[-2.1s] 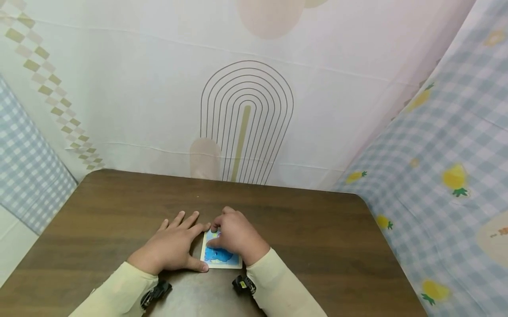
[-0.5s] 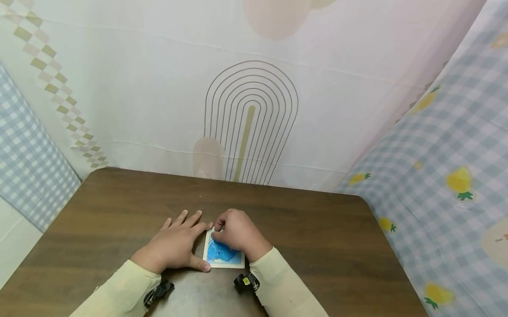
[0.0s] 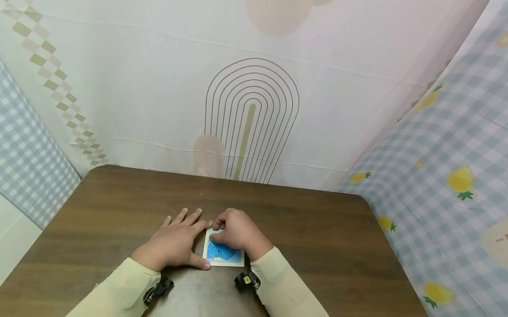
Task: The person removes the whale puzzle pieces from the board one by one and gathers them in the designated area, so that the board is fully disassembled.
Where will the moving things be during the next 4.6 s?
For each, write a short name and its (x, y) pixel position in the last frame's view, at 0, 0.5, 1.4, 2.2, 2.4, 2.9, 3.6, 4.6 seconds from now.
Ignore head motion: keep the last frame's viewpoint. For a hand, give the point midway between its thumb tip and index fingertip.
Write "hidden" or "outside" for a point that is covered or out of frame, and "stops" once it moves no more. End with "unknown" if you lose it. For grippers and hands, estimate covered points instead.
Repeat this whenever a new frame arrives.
right hand: (215, 234) (219, 233) (218, 231) (223, 228) (219, 231) (215, 232) (214, 235) (216, 231)

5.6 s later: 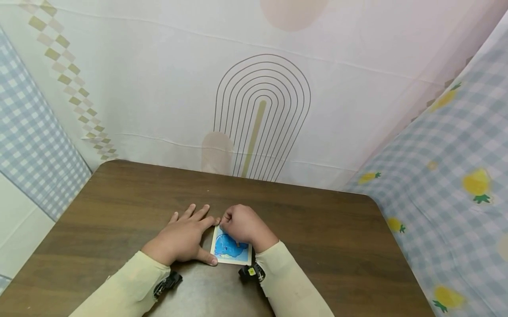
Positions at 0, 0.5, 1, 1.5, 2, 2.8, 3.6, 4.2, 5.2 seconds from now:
light blue corner puzzle piece: hidden hidden hidden hidden hidden (224, 228) (223, 227) (225, 229) (278, 207)
right hand: (228, 226) (225, 225) (222, 228) (225, 226) (224, 224) (224, 228) (221, 225) (224, 233) (279, 202)

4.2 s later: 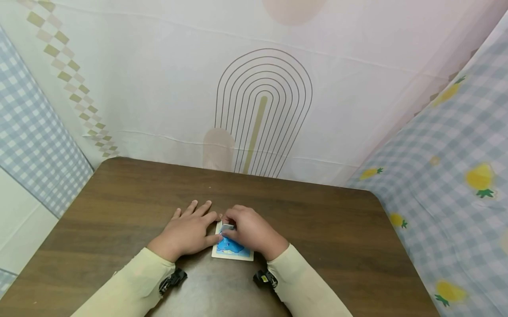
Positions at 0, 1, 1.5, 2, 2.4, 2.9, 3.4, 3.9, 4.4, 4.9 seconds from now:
light blue corner puzzle piece: (227, 225) (279, 203) (286, 208) stops
right hand: (226, 229) (280, 199) (289, 203) (289, 205) (289, 206) (290, 206) (258, 212) (243, 224) (237, 228) (236, 227)

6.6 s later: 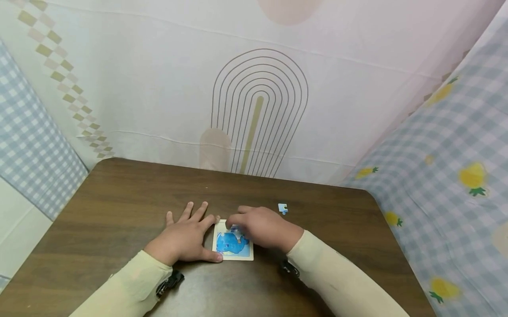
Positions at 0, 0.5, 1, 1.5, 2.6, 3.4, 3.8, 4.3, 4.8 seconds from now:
puzzle piece with purple spot: (236, 228) (250, 227) (278, 213) (298, 205) stops
right hand: (235, 227) (253, 221) (282, 207) (302, 201) (302, 203) (266, 207) (245, 228) stops

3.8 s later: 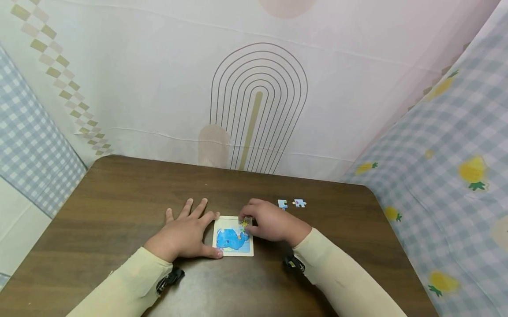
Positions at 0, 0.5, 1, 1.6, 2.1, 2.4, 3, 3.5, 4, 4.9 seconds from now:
puzzle piece with yellow sun: (245, 225) (245, 225) (244, 224) (243, 223) (244, 223) (244, 223) (244, 224) (256, 213) (292, 195) (316, 201)
right hand: (245, 224) (243, 227) (243, 228) (242, 227) (241, 227) (242, 227) (242, 225) (258, 212) (294, 191) (319, 197)

